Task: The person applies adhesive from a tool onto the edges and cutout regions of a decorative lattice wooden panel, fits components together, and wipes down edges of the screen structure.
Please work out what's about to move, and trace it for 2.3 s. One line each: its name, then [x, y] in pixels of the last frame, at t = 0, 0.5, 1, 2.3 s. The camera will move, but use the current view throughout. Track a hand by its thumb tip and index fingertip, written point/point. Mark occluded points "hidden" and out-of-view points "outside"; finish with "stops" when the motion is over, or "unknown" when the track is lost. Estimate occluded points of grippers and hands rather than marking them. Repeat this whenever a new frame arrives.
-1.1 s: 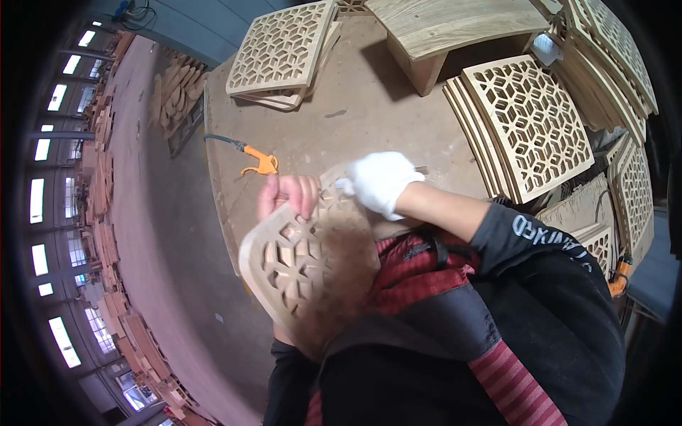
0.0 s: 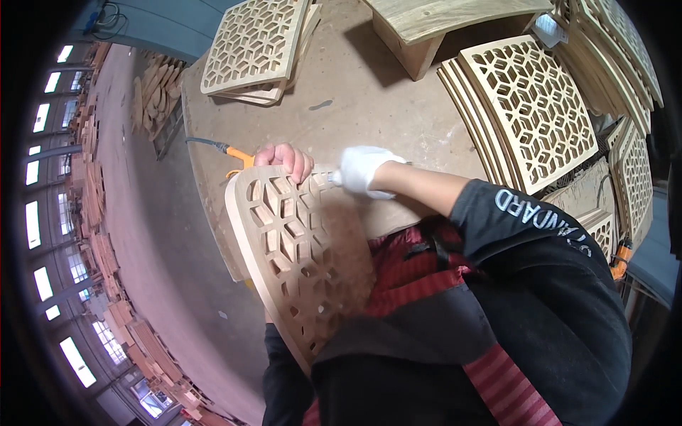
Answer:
slim gray hand tool: [332, 177] [337, 178] [335, 173] [377, 175]
right hand: [332, 176]/[350, 176] [343, 179]/[360, 181] [334, 172]/[349, 173] [388, 177]/[397, 181]

